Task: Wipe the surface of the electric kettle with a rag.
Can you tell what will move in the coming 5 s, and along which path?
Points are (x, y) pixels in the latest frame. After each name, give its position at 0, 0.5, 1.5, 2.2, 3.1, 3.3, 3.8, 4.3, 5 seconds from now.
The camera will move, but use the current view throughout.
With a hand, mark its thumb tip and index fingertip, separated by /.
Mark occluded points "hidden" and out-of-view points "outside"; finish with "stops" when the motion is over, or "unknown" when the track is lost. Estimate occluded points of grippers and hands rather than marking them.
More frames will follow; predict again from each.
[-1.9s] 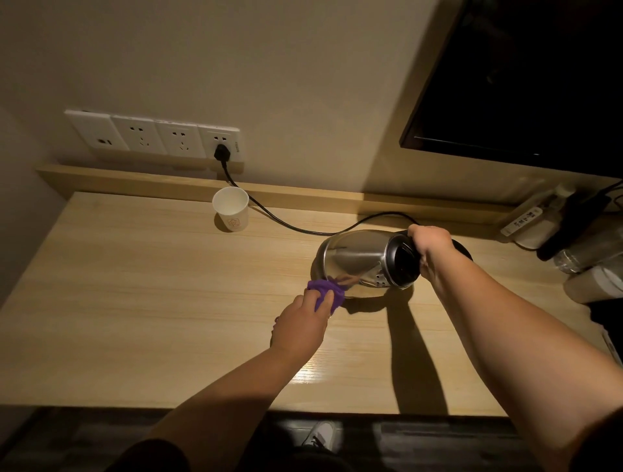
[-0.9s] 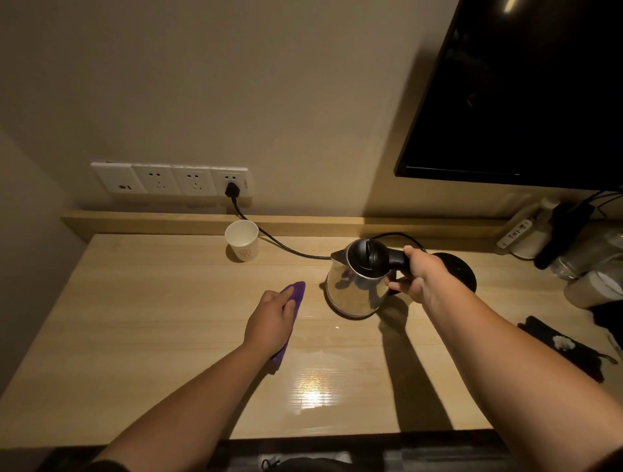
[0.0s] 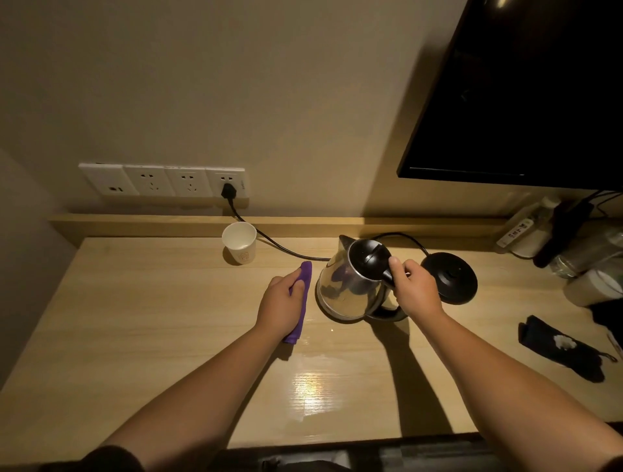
stainless steel electric kettle: (355, 280) (379, 278) (379, 281) (374, 278) (366, 273) (360, 270) stops
purple rag: (300, 302) (361, 254) (346, 256) (331, 266) (322, 270) (317, 268) (360, 267) (320, 277) (345, 294)
left hand: (297, 278)/(296, 263) (358, 259)/(362, 238) (343, 255)/(342, 249) (332, 277)/(329, 256) (325, 282)/(317, 259) (317, 276)/(309, 258) (356, 303)/(367, 264) (324, 291)/(316, 268) (330, 332)/(355, 296)
right hand: (393, 258)/(392, 280) (423, 264)/(409, 281) (432, 268)/(416, 286) (426, 272)/(414, 288) (421, 263)/(406, 281) (413, 256)/(395, 275) stops

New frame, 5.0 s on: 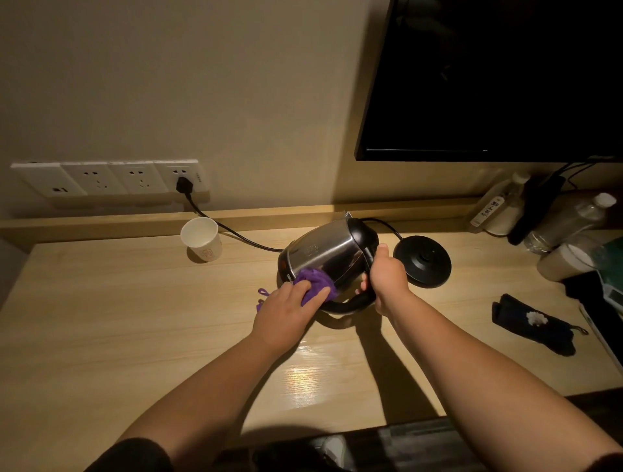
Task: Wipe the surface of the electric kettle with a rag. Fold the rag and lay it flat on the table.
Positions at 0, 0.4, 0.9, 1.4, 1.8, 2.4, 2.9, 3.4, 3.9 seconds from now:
stainless steel electric kettle: (329, 259) (332, 256) (325, 267) (329, 271) (326, 265) (353, 281) (371, 289) stops
purple rag: (311, 286) (290, 271) (289, 250) (285, 256) (308, 311) (305, 383) (287, 384) (210, 448) outside
left hand: (298, 327)/(321, 288) (283, 305)/(291, 267) (283, 249)/(293, 245) (282, 256)/(282, 253) (312, 308)/(308, 314) (310, 349)/(317, 334) (298, 350)/(307, 339) (225, 402)/(234, 412) outside/(127, 457)
right hand: (381, 246)/(363, 264) (381, 243)/(362, 258) (377, 246)/(364, 264) (382, 250)/(373, 271) (379, 246)/(369, 267) (389, 252)/(394, 271) (402, 255)/(401, 253) (242, 413)/(238, 393) outside/(175, 458)

